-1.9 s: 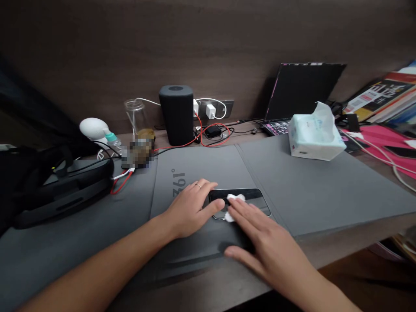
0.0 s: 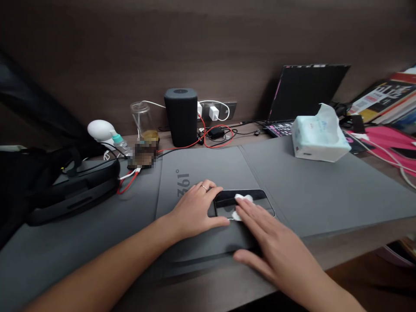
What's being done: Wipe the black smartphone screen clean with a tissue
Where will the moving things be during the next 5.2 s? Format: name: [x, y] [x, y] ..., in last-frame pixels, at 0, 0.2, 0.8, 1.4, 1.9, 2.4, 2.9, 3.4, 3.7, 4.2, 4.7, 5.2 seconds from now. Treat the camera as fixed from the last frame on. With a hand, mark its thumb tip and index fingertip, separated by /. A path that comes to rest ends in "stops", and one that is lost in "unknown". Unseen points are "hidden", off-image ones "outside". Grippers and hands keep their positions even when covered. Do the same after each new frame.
crumpled white tissue: [242, 206] [263, 199] [258, 204] [234, 205] [242, 203] [265, 163] [270, 179] stops
left hand: [229, 221]/[226, 193] [232, 222]/[226, 191] [231, 225]/[225, 194] [228, 222]/[226, 193] [230, 222]/[227, 194] [230, 221]/[224, 180] [229, 222]/[223, 174] stops
right hand: [237, 250]/[236, 207] [252, 236]/[255, 198] [249, 246]/[248, 206] [224, 241]/[221, 208] [251, 222]/[229, 207] [275, 180]/[265, 168] [209, 212]/[216, 196] [208, 211]/[214, 193] [208, 211]/[213, 191] [208, 212]/[211, 189] [206, 220]/[212, 191] [206, 219]/[215, 194]

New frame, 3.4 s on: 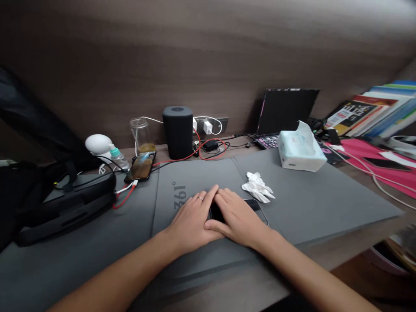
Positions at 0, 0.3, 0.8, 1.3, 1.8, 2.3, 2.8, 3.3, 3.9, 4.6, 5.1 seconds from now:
crumpled white tissue: [258, 187] [258, 187] [258, 187] [258, 187] [258, 187] [258, 187] [258, 187] [265, 199] [221, 218] [230, 214] [220, 211]
clear glass screen protector: [239, 212] [239, 212] [239, 212] [239, 212] [237, 215] [235, 207] [215, 185] [211, 187] stops
left hand: [224, 230]/[219, 186] [224, 229]/[221, 185] [225, 230]/[221, 187] [227, 233]/[219, 187] [228, 235]/[218, 187] [222, 212]/[214, 189] [207, 193]/[196, 169] [225, 229]/[226, 209] [227, 248]/[221, 187] [227, 224]/[221, 187] [224, 220]/[224, 189]
right hand: [205, 222]/[210, 204] [205, 222]/[209, 202] [205, 224]/[207, 200] [203, 231]/[208, 202] [203, 230]/[211, 205] [241, 209]/[237, 203] [238, 172]/[231, 167] [270, 206]/[259, 196] [232, 241]/[210, 220] [240, 234]/[218, 218] [227, 230]/[209, 214]

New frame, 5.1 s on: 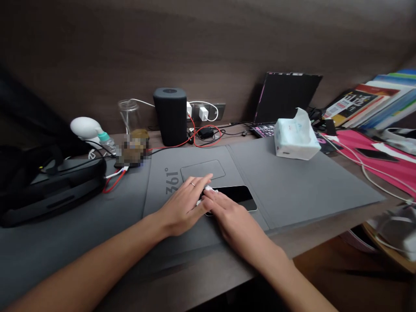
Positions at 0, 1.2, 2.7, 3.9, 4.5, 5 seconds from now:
crumpled white tissue: [208, 194] [207, 210] [243, 193] [240, 192] [253, 211] [262, 171]
left hand: [213, 203]/[215, 175] [209, 194]/[215, 181] [204, 196]/[211, 175] [205, 197]/[214, 177] [215, 205]/[220, 183] [216, 217]/[221, 191]
right hand: [216, 213]/[200, 198] [222, 220]/[202, 207] [253, 200]/[239, 188] [249, 200]/[235, 190] [267, 220]/[248, 205] [231, 173]/[225, 159]

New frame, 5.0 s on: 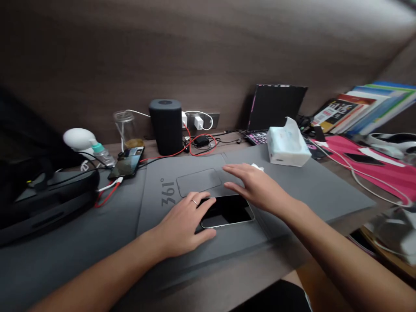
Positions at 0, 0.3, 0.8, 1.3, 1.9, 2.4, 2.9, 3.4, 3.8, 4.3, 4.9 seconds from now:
clear glass screen protector: [200, 182] [200, 181] [207, 174] [224, 209] [220, 203] [220, 204] [218, 207] [219, 208] [222, 208] stops
left hand: [215, 228]/[218, 201] [216, 227]/[218, 200] [213, 222]/[215, 190] [213, 219]/[207, 188] [206, 224]/[210, 192] [209, 224]/[207, 198] [209, 223]/[205, 199] stops
right hand: [227, 182]/[222, 167] [207, 192]/[201, 172] [214, 181]/[218, 178] [238, 218]/[225, 203] [239, 220]/[227, 202] [240, 218]/[228, 207] [240, 216]/[230, 206] [239, 216]/[231, 206] [246, 201]/[238, 190] [242, 206]/[232, 193] [216, 246]/[209, 214]

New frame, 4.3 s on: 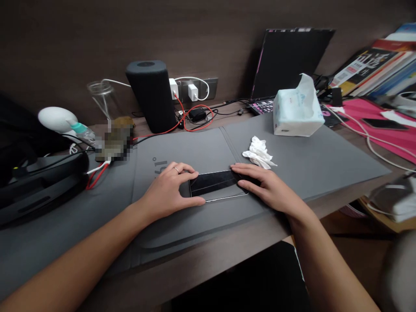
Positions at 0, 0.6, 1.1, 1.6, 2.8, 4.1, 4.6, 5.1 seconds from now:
crumpled white tissue: [259, 153] [259, 153] [259, 153] [259, 153] [259, 153] [255, 150] [235, 174] [191, 184]
right hand: [239, 181]/[229, 168] [209, 221]/[203, 190] [219, 215]/[215, 187] [234, 201]/[233, 182] [213, 215]/[216, 187] [256, 157]/[251, 156] [239, 181]/[234, 182] [195, 187]/[195, 191]

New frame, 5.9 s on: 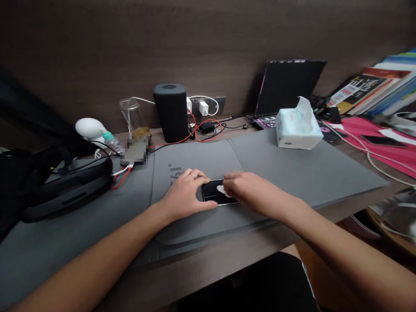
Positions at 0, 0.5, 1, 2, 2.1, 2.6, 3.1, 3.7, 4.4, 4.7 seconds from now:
crumpled white tissue: [224, 189] [224, 183] [247, 191] [246, 185] [240, 184] [236, 186] [242, 183] [242, 187] [229, 189] [240, 188]
right hand: [232, 190]/[233, 200] [231, 195]/[222, 194] [250, 198]/[243, 193] [246, 194]/[236, 184] [240, 192]/[236, 187] [242, 190]/[230, 182] [249, 195]/[241, 189] [252, 202]/[241, 191] [234, 192]/[229, 197] [246, 194]/[238, 194]

